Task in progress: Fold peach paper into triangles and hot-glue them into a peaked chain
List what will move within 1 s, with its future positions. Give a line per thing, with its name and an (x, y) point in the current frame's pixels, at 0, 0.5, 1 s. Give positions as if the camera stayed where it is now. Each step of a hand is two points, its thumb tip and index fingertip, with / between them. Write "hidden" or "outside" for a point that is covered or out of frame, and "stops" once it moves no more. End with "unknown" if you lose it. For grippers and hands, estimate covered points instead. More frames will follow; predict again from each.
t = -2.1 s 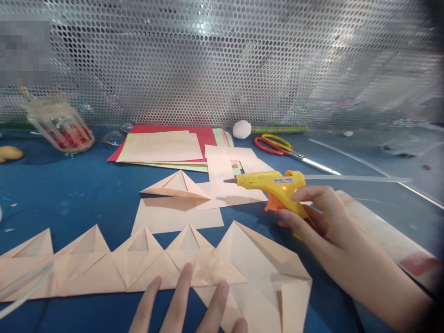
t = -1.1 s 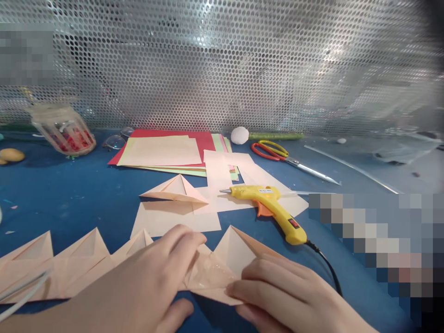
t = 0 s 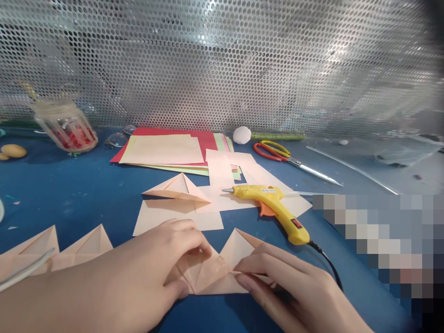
left hand: (172, 275)/(211, 257) (177, 276)/(207, 268) (188, 277)/(221, 281)

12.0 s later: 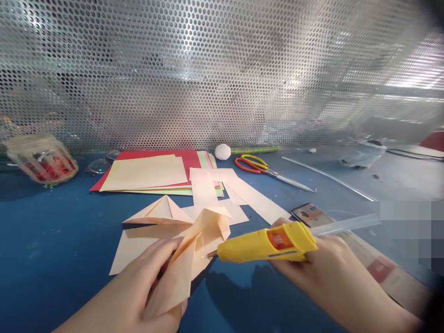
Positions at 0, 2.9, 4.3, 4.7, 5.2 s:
yellow hot glue gun: (276, 243) (272, 206) (257, 214) stops
peach paper chain of folded triangles: hidden (170, 244) (204, 305) (166, 311) (148, 312)
right hand: (277, 240)/(277, 259) (262, 217)/(287, 215) (257, 274)/(272, 286) (289, 316)/(272, 320) (272, 312)/(259, 320)

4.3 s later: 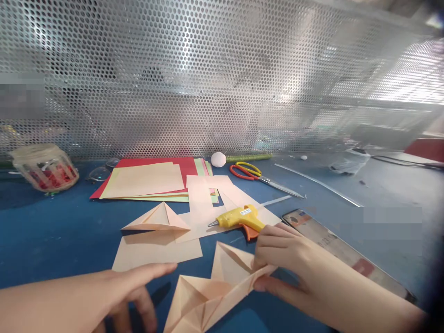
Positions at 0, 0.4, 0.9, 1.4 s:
peach paper chain of folded triangles: (198, 305) (163, 313) (146, 313) (91, 308)
right hand: (246, 275)/(260, 286) (276, 314)/(261, 319) (260, 311)/(248, 319) (240, 303)/(240, 320)

